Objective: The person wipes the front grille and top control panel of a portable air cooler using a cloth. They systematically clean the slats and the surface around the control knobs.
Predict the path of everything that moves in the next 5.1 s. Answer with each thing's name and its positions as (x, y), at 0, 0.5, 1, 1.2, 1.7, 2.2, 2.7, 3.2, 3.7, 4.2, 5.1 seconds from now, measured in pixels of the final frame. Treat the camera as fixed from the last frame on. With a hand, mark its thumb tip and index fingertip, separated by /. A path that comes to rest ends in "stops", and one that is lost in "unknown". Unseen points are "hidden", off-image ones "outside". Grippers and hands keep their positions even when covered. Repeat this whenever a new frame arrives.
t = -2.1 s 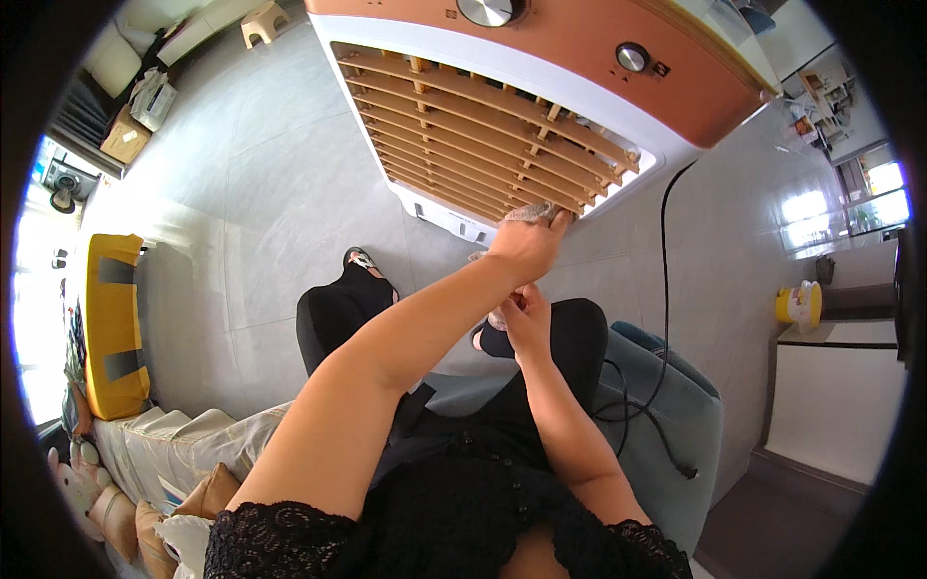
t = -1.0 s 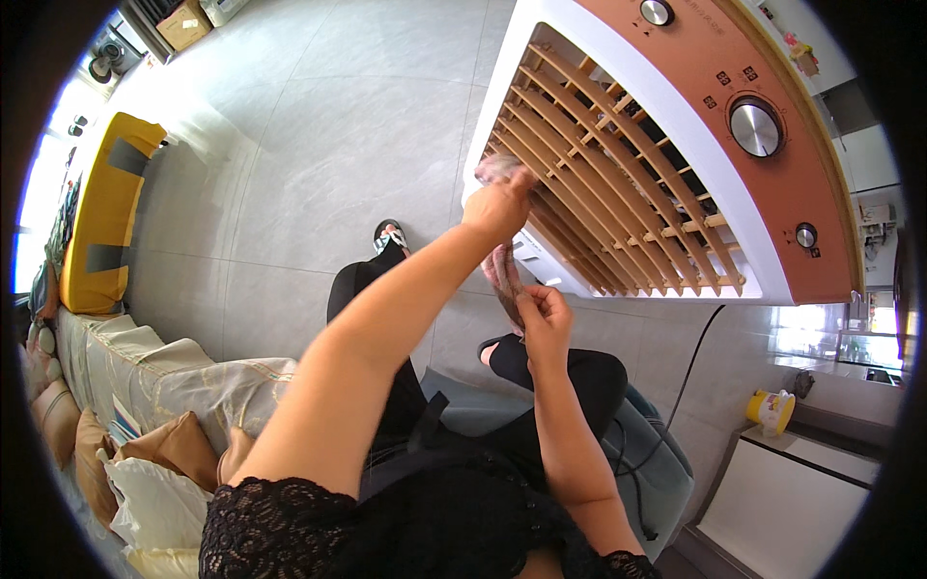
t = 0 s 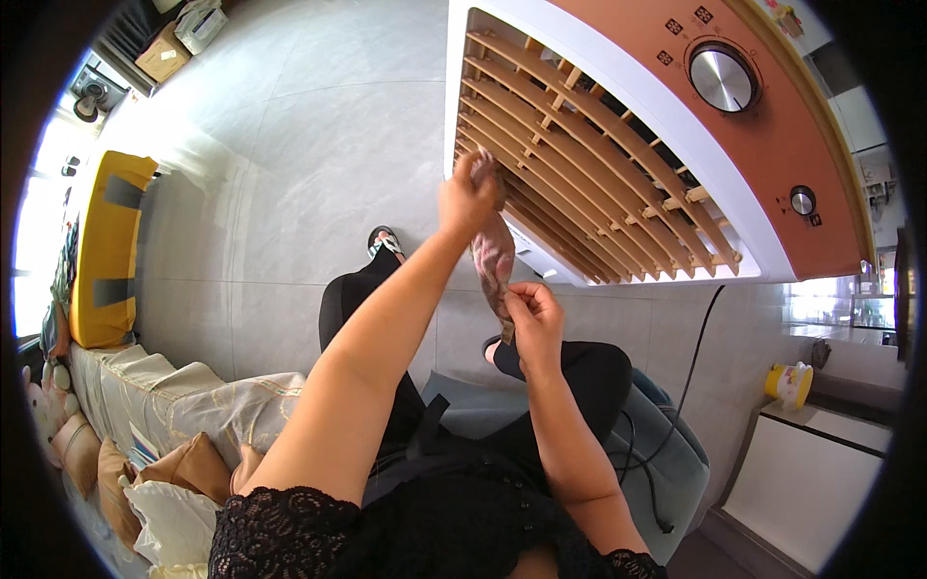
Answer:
pink and brown cleaning cloth: (494, 249) (488, 270) (507, 258) (497, 299) (497, 287) (484, 259) (503, 252) (461, 266) (498, 243) (482, 248) (540, 298)
left hand: (488, 171)/(480, 154) (501, 202)/(501, 181) (516, 184)/(518, 167) (519, 221)/(524, 202) (514, 201)/(513, 187) (509, 178)/(512, 150) (517, 152)/(508, 134) (506, 172)/(521, 150) (513, 128)/(505, 115) (520, 155)/(526, 136) (560, 236)/(562, 214)
right hand: (507, 293)/(508, 288) (495, 297)/(494, 292) (503, 302)/(501, 296) (509, 308)/(509, 303) (515, 309)/(513, 304) (507, 304)/(506, 299) (505, 305)/(505, 299) (484, 304)/(483, 298) (502, 300)/(501, 292) (499, 308)/(498, 302) (514, 323)/(513, 317)

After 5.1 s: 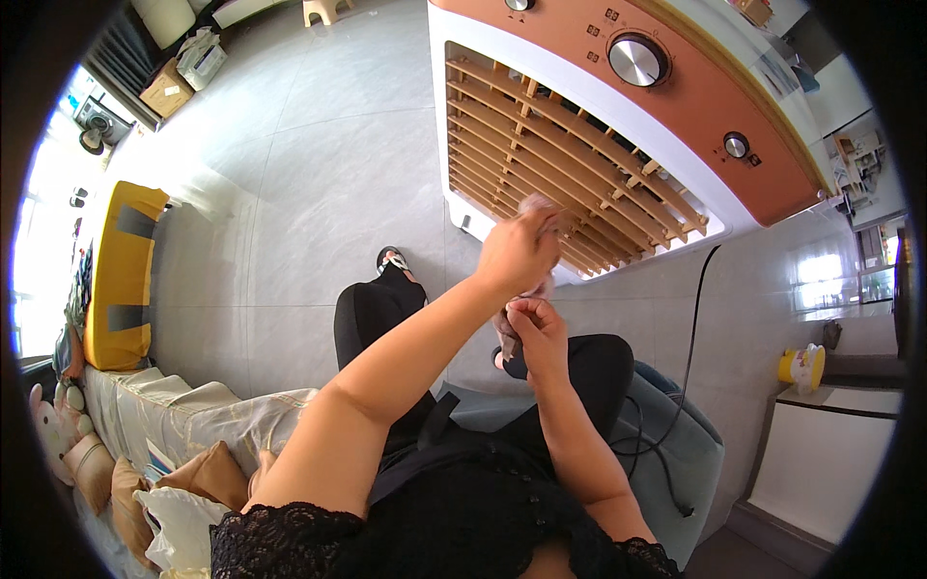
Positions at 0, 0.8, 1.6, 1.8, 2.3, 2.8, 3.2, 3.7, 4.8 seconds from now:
pink and brown cleaning cloth: (533, 287) (515, 275) (528, 283) (527, 281) (532, 256) (511, 281) (515, 293) (569, 280) (576, 258)
left hand: (544, 228)/(546, 210) (523, 201)/(516, 176) (530, 219)/(511, 202) (535, 225)/(509, 198) (515, 201)/(509, 190) (524, 218)/(514, 192) (530, 246)/(530, 207) (571, 278)/(572, 244) (574, 288)/(592, 258)
right hand: (512, 312)/(511, 307) (524, 315)/(523, 311) (529, 321)/(528, 318) (531, 319)/(530, 315) (525, 305)/(525, 302) (526, 315)/(524, 314) (523, 319)/(522, 315) (533, 320)/(532, 317) (529, 326)/(528, 332)

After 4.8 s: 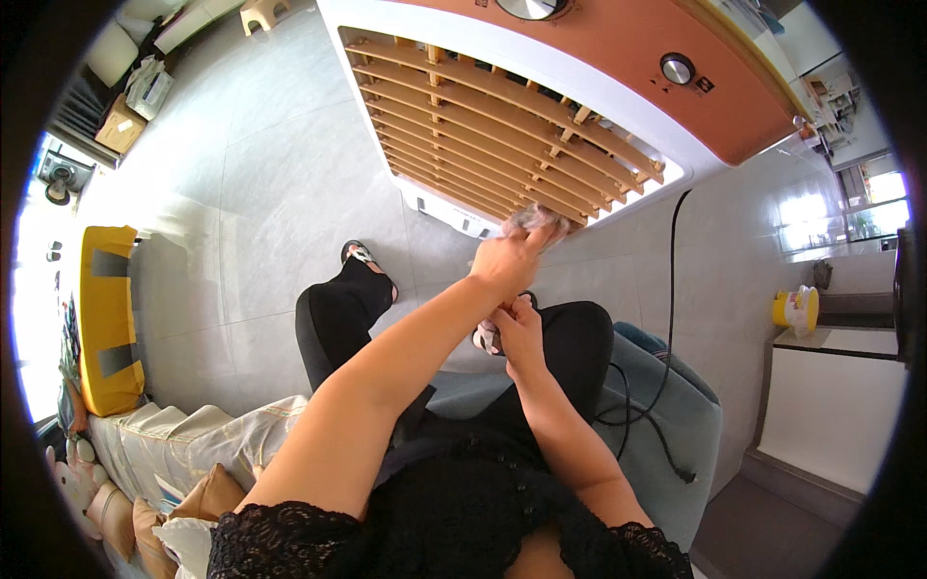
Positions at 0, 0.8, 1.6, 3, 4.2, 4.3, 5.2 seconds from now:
pink and brown cleaning cloth: (530, 224) (527, 246) (492, 250) (514, 247) (435, 196) (424, 186) (422, 181)
left hand: (533, 257)/(549, 222) (503, 203)/(527, 205) (446, 237)/(468, 227) (473, 258)/(480, 229) (419, 188)/(412, 158) (417, 186)/(411, 155) (406, 179)/(399, 154)
right hand: (489, 303)/(489, 310) (508, 290)/(507, 294) (556, 231)/(564, 217) (556, 247)/(565, 227) (461, 192)/(450, 183) (439, 178)/(431, 166) (450, 185)/(436, 163)

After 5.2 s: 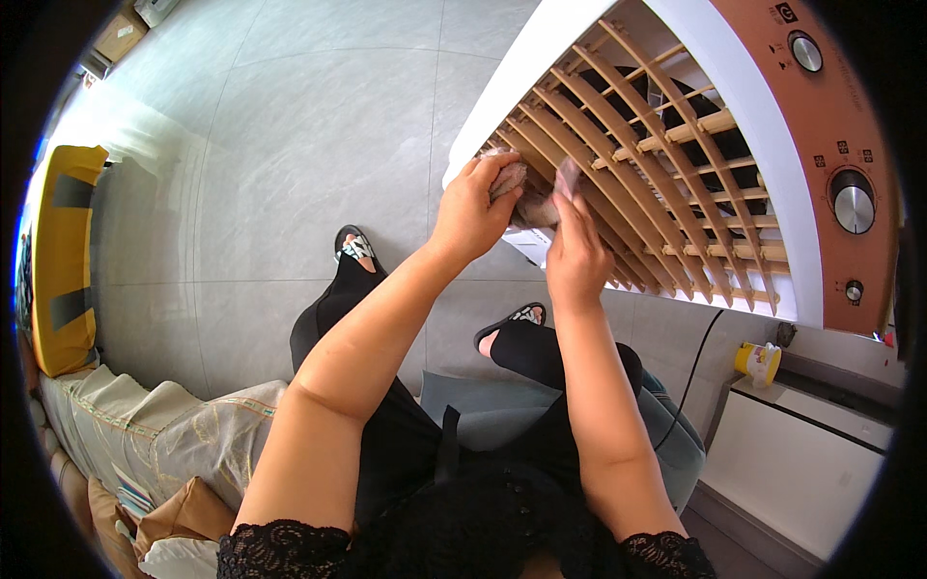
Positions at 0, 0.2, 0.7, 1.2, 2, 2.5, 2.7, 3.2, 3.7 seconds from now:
pink and brown cleaning cloth: (533, 200) (521, 203) (519, 214) (498, 189) (527, 214) (525, 217) (548, 232) (573, 267) (569, 283)
left hand: (513, 190)/(513, 155) (507, 198)/(505, 168) (500, 195)/(491, 169) (496, 193)/(487, 168) (534, 224)/(530, 197) (533, 231)/(534, 203) (535, 233)/(533, 204) (551, 273)/(560, 244) (543, 284)/(556, 254)
right hand: (562, 215)/(559, 187) (543, 212)/(537, 186) (541, 220)/(539, 199) (516, 206)/(522, 166) (549, 229)/(555, 198) (542, 230)/(550, 200) (577, 254)/(576, 237) (604, 275)/(614, 254) (612, 288)/(618, 279)

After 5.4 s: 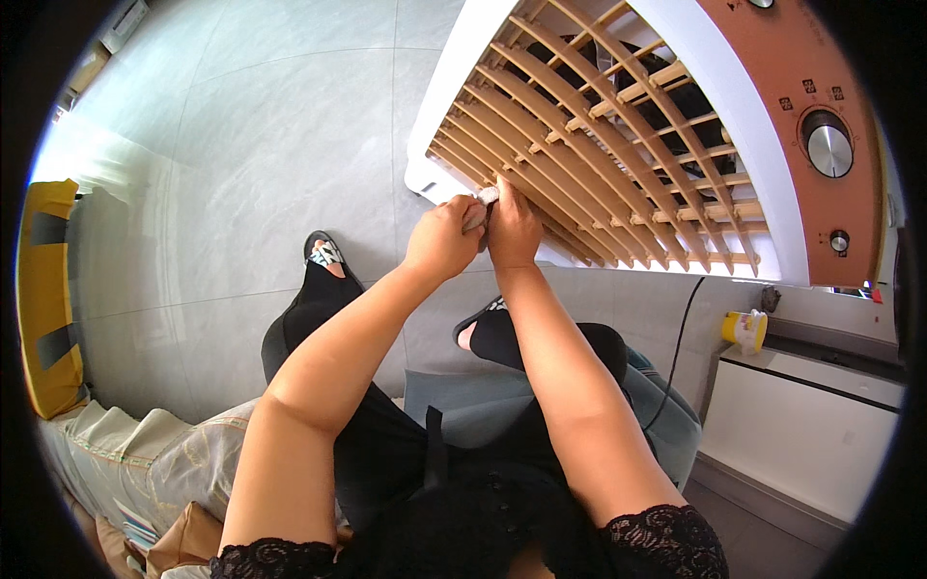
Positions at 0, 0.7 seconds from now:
pink and brown cleaning cloth: (479, 211) (457, 199)
left hand: (478, 229)/(472, 204) (457, 219)/(454, 197)
right hand: (506, 202)/(504, 171) (465, 185)/(469, 155)

